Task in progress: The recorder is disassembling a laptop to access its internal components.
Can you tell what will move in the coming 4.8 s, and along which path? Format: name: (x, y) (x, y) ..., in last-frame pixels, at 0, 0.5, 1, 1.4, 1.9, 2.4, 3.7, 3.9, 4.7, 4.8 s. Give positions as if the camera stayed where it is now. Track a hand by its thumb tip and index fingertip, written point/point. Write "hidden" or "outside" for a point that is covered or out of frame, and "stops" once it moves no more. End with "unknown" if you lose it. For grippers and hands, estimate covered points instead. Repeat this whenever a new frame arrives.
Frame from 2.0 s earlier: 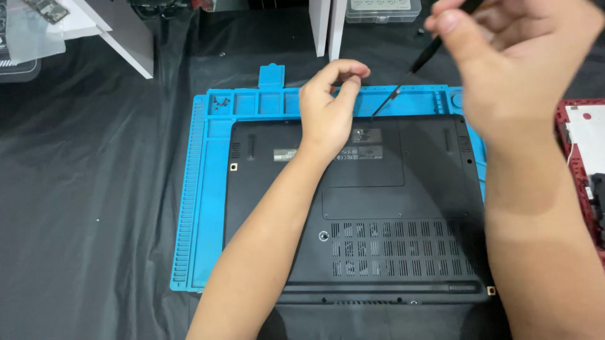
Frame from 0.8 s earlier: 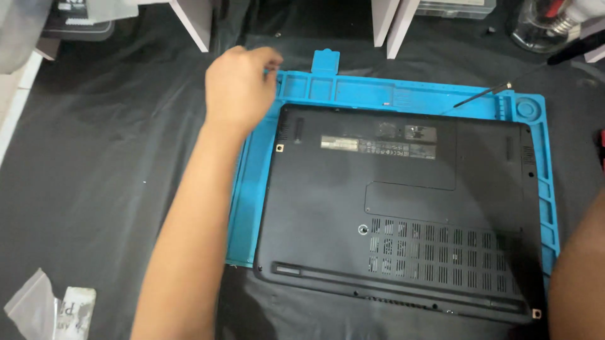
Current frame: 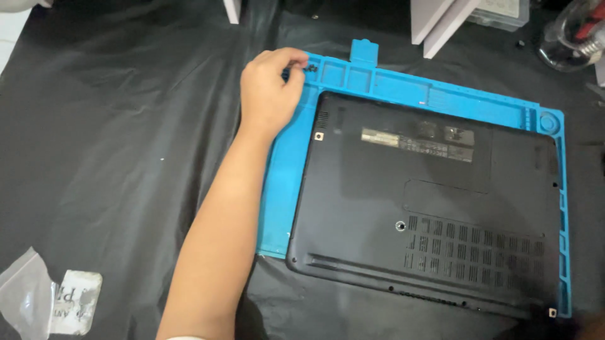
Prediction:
black screwdriver with blue cap: hidden (346, 43) (338, 38) (335, 43) (333, 45) (344, 43) (338, 48) (340, 45) (338, 48) (343, 47)
left hand: (297, 65)/(302, 57) (299, 70)/(300, 62) (298, 72)/(299, 66) (304, 74)/(305, 67) (304, 74)/(305, 66) (304, 70)/(304, 59) (301, 66)/(299, 50) (301, 66)/(296, 44) (301, 67)/(292, 33) (301, 67)/(293, 33)

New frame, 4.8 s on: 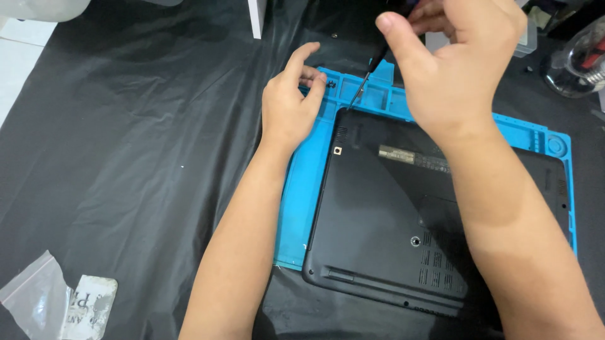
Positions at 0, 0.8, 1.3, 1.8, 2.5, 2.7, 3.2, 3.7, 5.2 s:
black screwdriver with blue cap: (375, 61) (374, 58) (373, 64) (378, 59) (403, 32) (405, 35) (360, 91) (361, 87) (367, 106)
left hand: (323, 77)/(317, 44) (323, 78)/(318, 46) (323, 79)/(317, 49) (324, 90)/(330, 68) (345, 96)/(338, 92) (329, 87)/(326, 82) stops
right hand: (387, 16)/(412, 7) (407, 22)/(402, 5) (378, 22)/(413, 6) (407, 16)/(413, 0) outside outside (376, 47)/(381, 15) (386, 48)/(387, 21) (355, 66)/(364, 9)

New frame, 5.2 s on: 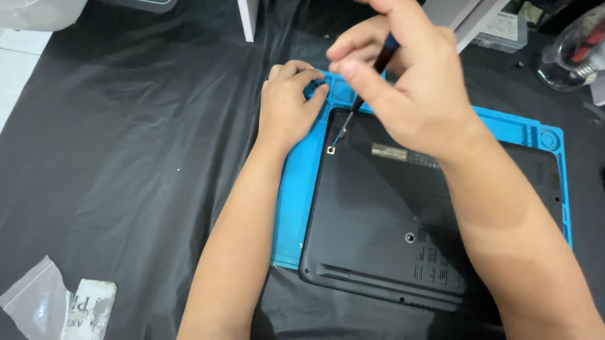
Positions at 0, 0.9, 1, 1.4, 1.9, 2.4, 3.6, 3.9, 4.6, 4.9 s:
black screwdriver with blue cap: (358, 101) (345, 95) (342, 100) (347, 97) (355, 96) (354, 98) (353, 94) (355, 99) (379, 74) (369, 83)
left hand: (325, 88)/(322, 78) (323, 88)/(319, 78) (323, 90)/(320, 79) (323, 90)/(320, 79) (322, 88)/(318, 78) (306, 95)/(317, 78) (311, 88)/(316, 74) (313, 88)/(317, 76) (305, 90)/(317, 75) (304, 89)/(315, 75)
right hand: (346, 62)/(353, 7) (374, 60)/(357, 23) (352, 69)/(348, 31) (357, 59)/(358, 27) (398, 58)/(376, 27) (394, 71)/(368, 26) (388, 62)/(364, 17) (363, 64)/(358, 26) (436, 42)/(421, 33) (406, 50)/(402, 48)

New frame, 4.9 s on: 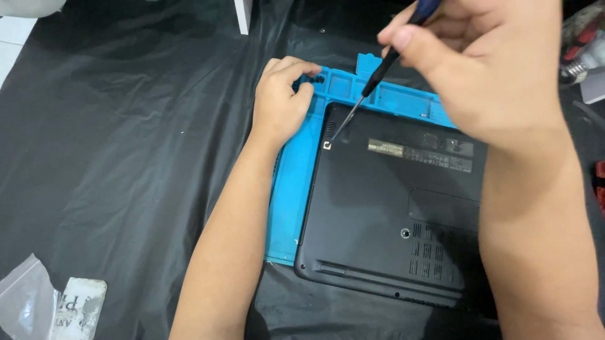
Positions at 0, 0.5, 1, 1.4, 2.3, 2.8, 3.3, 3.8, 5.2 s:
black screwdriver with blue cap: (375, 78) (361, 87) (356, 98) (347, 92) (356, 88) (351, 89) (349, 95) (346, 106) (375, 74)
right hand: (415, 44)/(411, 42) (378, 48)/(376, 16) (372, 62)/(381, 17) (372, 65)/(360, 15) (373, 63)/(382, 12) (360, 63)/(367, 11) (362, 75)/(350, 9) (359, 95)/(336, 32) (415, 24)/(414, 9)

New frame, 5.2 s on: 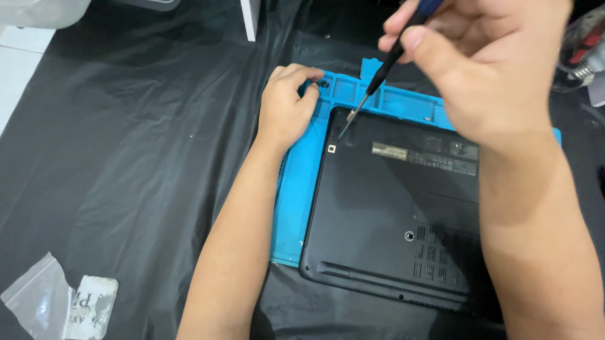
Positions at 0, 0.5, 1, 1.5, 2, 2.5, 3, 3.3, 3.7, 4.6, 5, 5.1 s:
black screwdriver with blue cap: (377, 80) (374, 141) (380, 135) (377, 143) (380, 142) (378, 146) (379, 147) (376, 147) (384, 148) (472, 156) (519, 185) (530, 192)
left hand: (313, 86)/(320, 75) (293, 67)/(298, 50) (294, 65)/(301, 51) (296, 66)/(303, 53) (297, 67)/(304, 54) (297, 66)/(305, 55) (299, 68)/(306, 54) (299, 68)/(306, 55) (300, 69)/(307, 57) (307, 70)/(311, 61) (321, 82)/(325, 74) (325, 86)/(330, 78)
right hand: (415, 32)/(414, 18) (408, 116)/(406, 99) (422, 125)/(413, 125) (400, 150)/(403, 141) (403, 150)/(408, 142) (402, 153)/(408, 144) (403, 154)/(408, 146) (400, 154)/(406, 144) (408, 157)/(409, 147) (530, 155)/(513, 139) unknown

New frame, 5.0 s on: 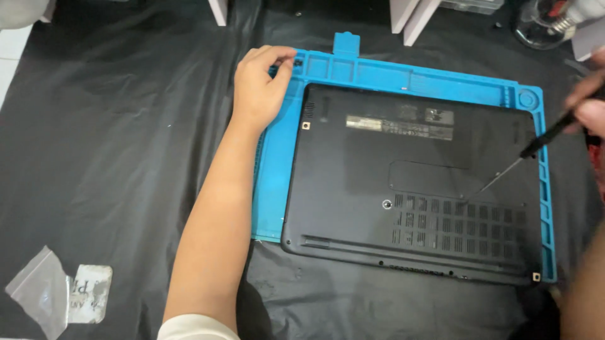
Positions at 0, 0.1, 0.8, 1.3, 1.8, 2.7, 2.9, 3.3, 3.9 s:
black screwdriver with blue cap: (499, 146) (512, 152) (472, 163) (483, 165) (490, 163) (483, 168) (483, 164) (487, 162) (488, 162)
optical drive with black bezel: hidden hidden hidden hidden hidden (291, 187) (284, 180) (290, 173) (293, 175)
left hand: (289, 62)/(293, 53) (293, 66)/(298, 57) (293, 150)/(281, 163) (290, 167)/(285, 172) (292, 158)/(277, 168) (292, 169)/(286, 164) (291, 165)/(280, 165) (287, 160)/(288, 157) (291, 163)/(291, 155)

